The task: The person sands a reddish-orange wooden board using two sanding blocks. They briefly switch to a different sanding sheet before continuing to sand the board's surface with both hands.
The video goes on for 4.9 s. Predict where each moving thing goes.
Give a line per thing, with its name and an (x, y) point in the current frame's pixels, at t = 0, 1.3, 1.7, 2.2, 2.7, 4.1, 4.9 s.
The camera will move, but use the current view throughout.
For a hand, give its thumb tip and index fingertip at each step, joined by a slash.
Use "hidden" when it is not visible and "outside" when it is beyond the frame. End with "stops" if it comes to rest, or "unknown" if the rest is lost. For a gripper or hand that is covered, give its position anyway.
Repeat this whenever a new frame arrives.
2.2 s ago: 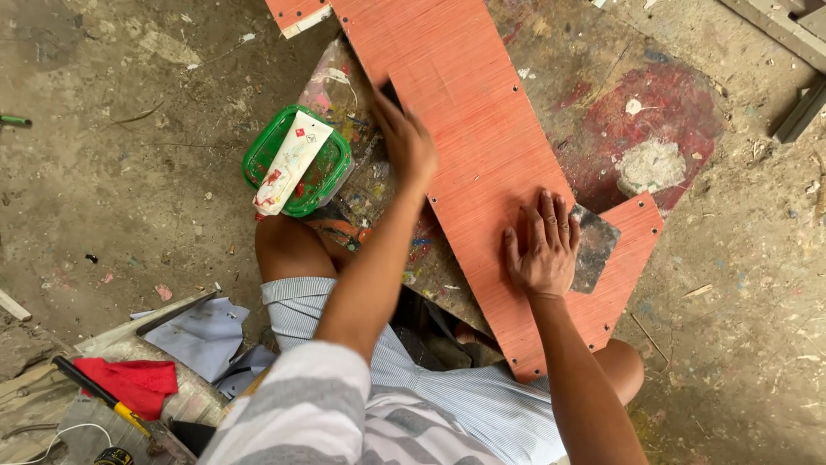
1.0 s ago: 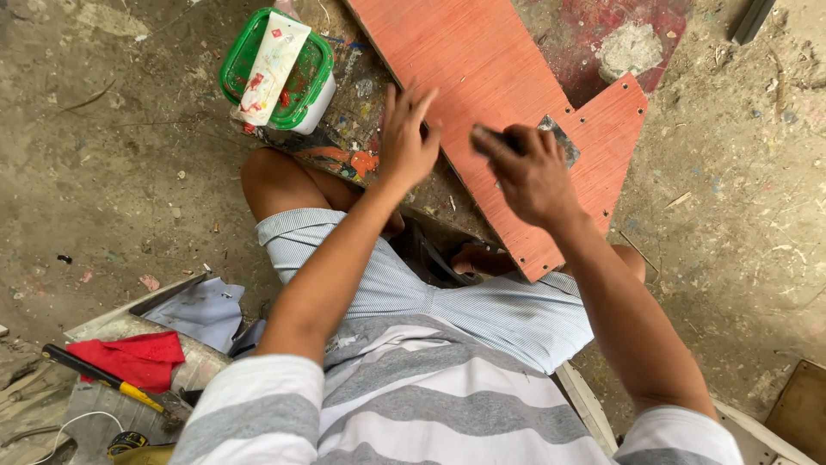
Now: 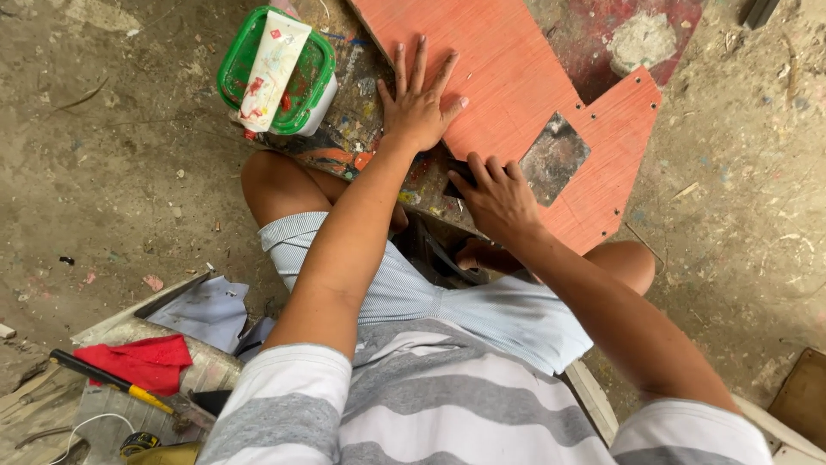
black sanding block: (461, 178) (525, 240) (500, 213) (556, 262) (479, 150) (457, 132) outside
left hand: (468, 99)/(452, 48) (467, 96)/(452, 50) (466, 97)/(452, 50) (466, 96)/(452, 50) (459, 86)/(447, 47) (476, 153)/(464, 115) outside
right hand: (469, 201)/(452, 173) (519, 256)/(506, 237) (487, 223)/(478, 205) (542, 275)/(531, 255) (474, 163)/(472, 140) (541, 155)/(560, 138) (543, 152)/(559, 134)

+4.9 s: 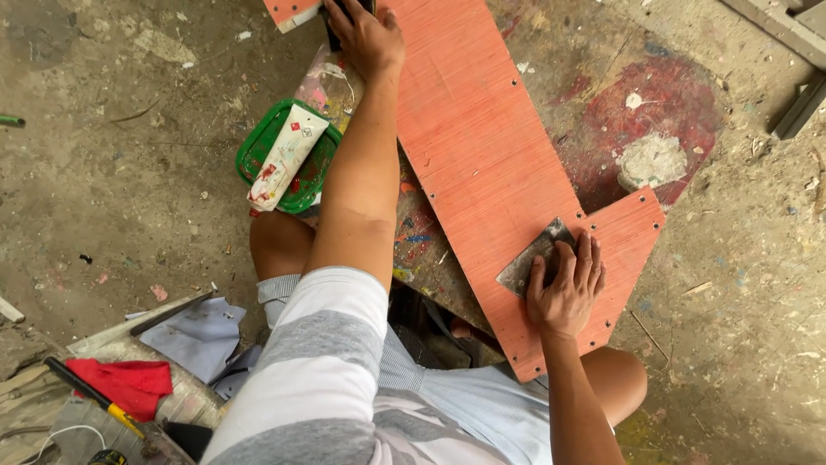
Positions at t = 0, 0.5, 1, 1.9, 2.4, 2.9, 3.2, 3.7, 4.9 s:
black sanding block: (346, 18) (341, 31) (468, 206) (484, 238) stops
left hand: (372, 7)/outside (355, 42)/(342, 15) (432, 249)/(450, 216) (448, 324)/(440, 253) (449, 340)/(454, 299) (446, 351)/(452, 310) (445, 350)/(457, 311) (447, 352)/(478, 306) (432, 335)/(437, 290)
right hand: (540, 257)/(558, 241) (540, 257)/(560, 242) (540, 258)/(562, 244) (450, 317)/(469, 281) (448, 323)/(463, 291) (470, 321)/(463, 310) (464, 320)/(462, 306) (455, 338)/(465, 320) (559, 246)/(573, 234)

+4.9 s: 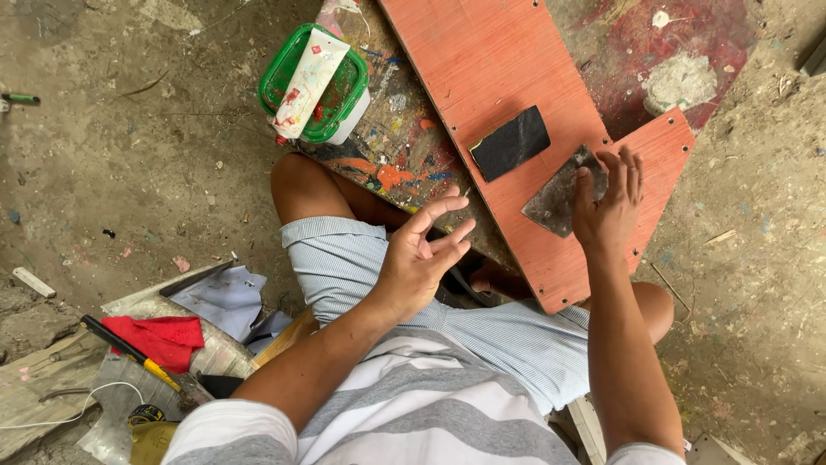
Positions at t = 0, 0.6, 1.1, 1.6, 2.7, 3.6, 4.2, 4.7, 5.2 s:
black sanding block: (510, 143) (510, 143) (510, 143) (510, 143) hidden hidden (505, 192) (503, 177) (664, 249)
left hand: (462, 248)/(467, 201) (472, 241)/(486, 196) (479, 236)/(487, 201) (517, 168)/(518, 151) outside outside (478, 205)/(494, 178) (480, 200)/(502, 176) (596, 268)/(610, 237)
right hand: (585, 167)/(599, 156) (572, 173)/(592, 159) (572, 173)/(593, 159) (571, 174)/(592, 159) (573, 171)/(594, 153) (574, 170)/(597, 152) (572, 177)/(596, 160) (578, 172)/(600, 156) (646, 246)/(681, 222)

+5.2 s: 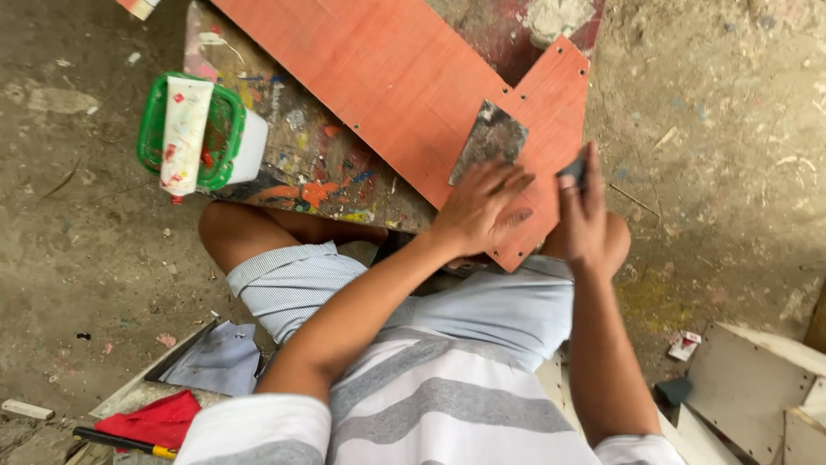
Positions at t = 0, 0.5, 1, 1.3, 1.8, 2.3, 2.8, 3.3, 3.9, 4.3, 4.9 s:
black sanding block: (574, 173) (547, 227) (538, 196) (528, 184) (446, 240) (457, 239) (527, 195) (521, 202) (562, 199) (550, 176) (557, 172)
reddish-orange wooden board: (413, 84) (460, 136) (429, 134) (432, 129) (438, 132) (446, 122) (444, 130) (445, 127) (447, 125) (444, 125) (444, 131)
worn gray rectangular sheet: (488, 139) (433, 85) (414, 64) stops
left hand: (530, 211)/(533, 176) (457, 137)/(448, 91) (374, 91)/(326, 65) (384, 62)/(343, 23) (416, 76)/(396, 42) stops
right hand: (565, 174)/(591, 140) (525, 232)/(575, 189) (530, 184)/(555, 185) (531, 177)/(543, 158) (443, 270)/(438, 236) (450, 268)/(443, 239) (510, 216)/(523, 185) (504, 219)/(513, 187) (589, 195)/(586, 191) (533, 171)/(565, 170) (532, 173)/(569, 157)

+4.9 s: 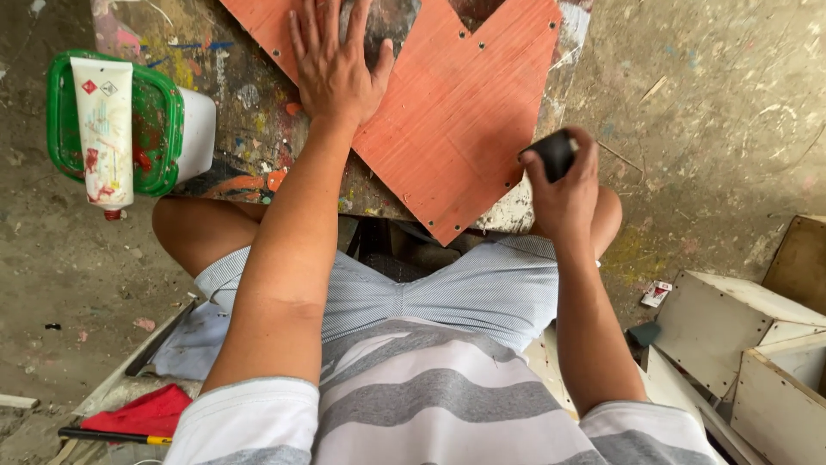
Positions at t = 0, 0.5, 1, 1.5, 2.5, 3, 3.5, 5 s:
black sanding block: (551, 155) (571, 153) (545, 160) (554, 163) (544, 143) outside outside (494, 10)
reddish-orange wooden board: (423, 97) (424, 97) (424, 93) (426, 89) (405, 72) (402, 78) (404, 76) (406, 70)
right hand: (524, 157)/(564, 137) (541, 152)/(583, 133) (521, 156)/(560, 147) (557, 174)/(567, 165) (552, 160)/(561, 125) outside (560, 29)/outside (502, 33)/(480, 6)

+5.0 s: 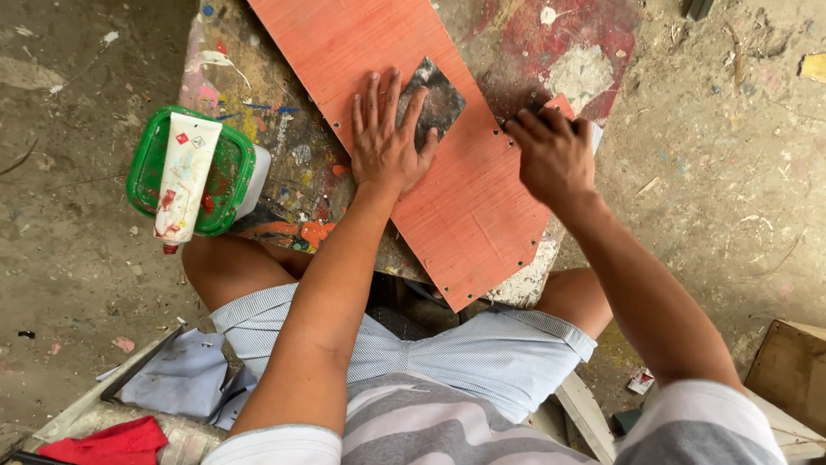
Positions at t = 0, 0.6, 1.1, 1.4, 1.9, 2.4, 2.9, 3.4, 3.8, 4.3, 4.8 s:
black sanding block: (527, 119) (489, 113) (511, 140) (486, 118) outside outside outside (417, 1) (456, 79) outside outside
reddish-orange wooden board: (445, 155) (441, 159) (428, 151) (407, 110) (375, 75) (359, 49) (361, 44) (373, 56) (374, 55) (358, 47) (361, 49)
left hand: (435, 131)/(422, 85) (439, 135)/(417, 82) (450, 170)/(432, 117) (426, 112)/(408, 58) (438, 122)/(412, 64) (435, 115)/(413, 63) (435, 120)/(411, 59) (438, 116)/(412, 60) (438, 122)/(413, 59) (434, 120)/(406, 56) (435, 116)/(405, 53)
right hand: (531, 138)/(514, 113) (504, 138)/(491, 104) (525, 159)/(520, 123) (487, 139)/(494, 104) outside outside outside (417, 30)/outside (453, 106)/(454, 64) outside outside

